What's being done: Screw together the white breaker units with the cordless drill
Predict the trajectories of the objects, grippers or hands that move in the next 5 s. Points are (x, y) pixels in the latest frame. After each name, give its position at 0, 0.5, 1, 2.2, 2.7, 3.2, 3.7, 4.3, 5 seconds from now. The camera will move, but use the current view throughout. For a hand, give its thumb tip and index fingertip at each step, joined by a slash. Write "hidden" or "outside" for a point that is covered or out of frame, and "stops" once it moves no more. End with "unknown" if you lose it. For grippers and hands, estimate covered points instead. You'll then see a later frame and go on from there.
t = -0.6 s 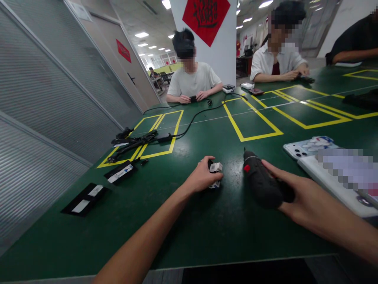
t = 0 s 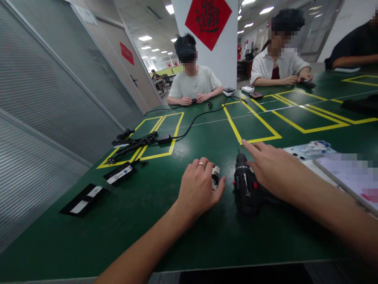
left hand: (223, 177)/(216, 168) (214, 183)/(216, 170) (215, 184)/(220, 169) (212, 183)/(215, 172) (213, 181)/(215, 170) (213, 180)/(215, 170) (214, 183)/(217, 170) (178, 157)/(172, 155) (169, 161)/(170, 160)
right hand: (253, 165)/(243, 142) (218, 176)/(211, 169) (219, 173)/(215, 170) (220, 174)/(216, 172) (220, 174)/(216, 172) (220, 174)/(216, 172) (220, 174)/(216, 172) (225, 176)/(216, 169) (225, 176)/(216, 168)

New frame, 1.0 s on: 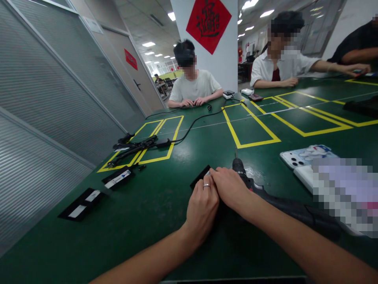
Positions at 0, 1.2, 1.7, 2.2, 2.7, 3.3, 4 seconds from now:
white breaker unit: (208, 175) (209, 175) (209, 174) (209, 175) (209, 175) (204, 182) (204, 183)
left hand: (209, 191)/(215, 175) (207, 190)/(210, 178) (208, 188)/(211, 176) (207, 187)/(210, 176) (209, 190)/(212, 176) (174, 163)/(169, 160) (166, 166)/(167, 165)

